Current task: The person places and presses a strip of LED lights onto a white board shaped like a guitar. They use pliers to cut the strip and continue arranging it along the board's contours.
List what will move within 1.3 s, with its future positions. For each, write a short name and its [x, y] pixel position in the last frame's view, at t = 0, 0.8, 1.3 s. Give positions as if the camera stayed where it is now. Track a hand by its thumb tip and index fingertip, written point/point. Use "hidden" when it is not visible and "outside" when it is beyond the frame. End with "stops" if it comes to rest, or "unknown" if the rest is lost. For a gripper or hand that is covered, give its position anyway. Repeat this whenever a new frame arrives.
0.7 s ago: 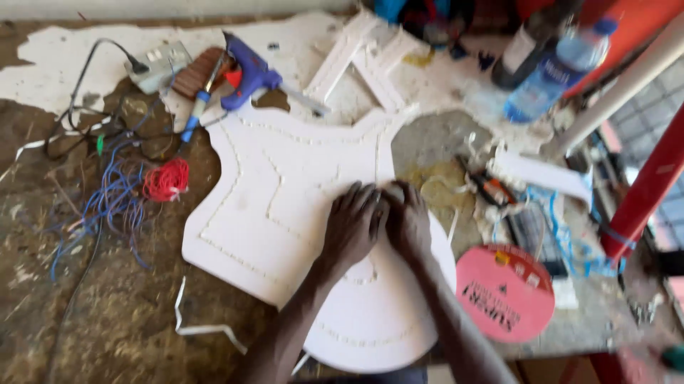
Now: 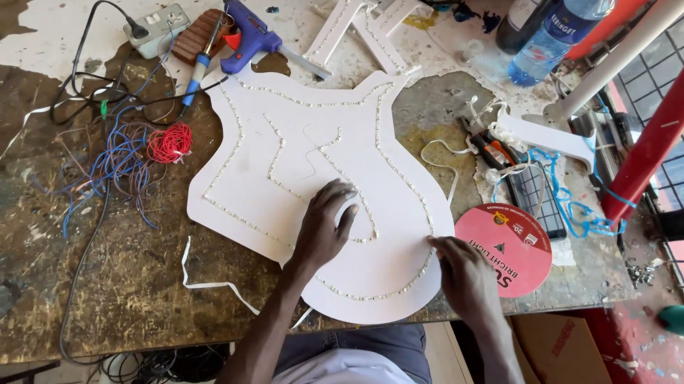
left hand: [353, 206]/[357, 196] [344, 259]/[344, 235] [351, 265]/[344, 233]
right hand: [445, 254]/[432, 240] [389, 248]/[378, 236] [374, 252]/[350, 229]

